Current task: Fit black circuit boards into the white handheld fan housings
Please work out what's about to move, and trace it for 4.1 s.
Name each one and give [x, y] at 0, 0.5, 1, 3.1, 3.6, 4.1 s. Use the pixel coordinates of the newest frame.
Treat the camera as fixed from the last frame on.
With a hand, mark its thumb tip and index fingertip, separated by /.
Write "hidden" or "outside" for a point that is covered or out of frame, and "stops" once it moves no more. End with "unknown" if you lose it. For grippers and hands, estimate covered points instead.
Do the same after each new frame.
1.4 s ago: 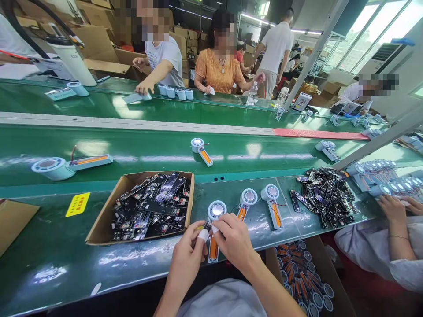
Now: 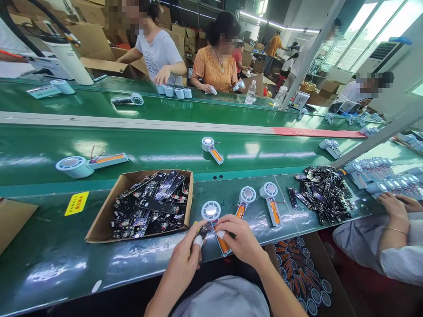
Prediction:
black circuit board: [206, 230] [206, 228] [199, 235] hidden hidden [225, 254]
white fan housing with orange strip: [211, 149] [211, 149] [211, 149] [280, 173] [269, 188] [268, 189]
white fan housing with orange strip: [271, 201] [271, 201] [271, 201] [271, 201] [260, 209] [260, 207]
left hand: [198, 238]/[206, 222] [193, 243]/[210, 228] [198, 238]/[202, 229] unknown
right hand: [220, 232]/[211, 235] [213, 225]/[209, 224] [215, 229]/[208, 229] [277, 179]/[276, 176] [275, 216]/[266, 203] [216, 238]/[212, 231]

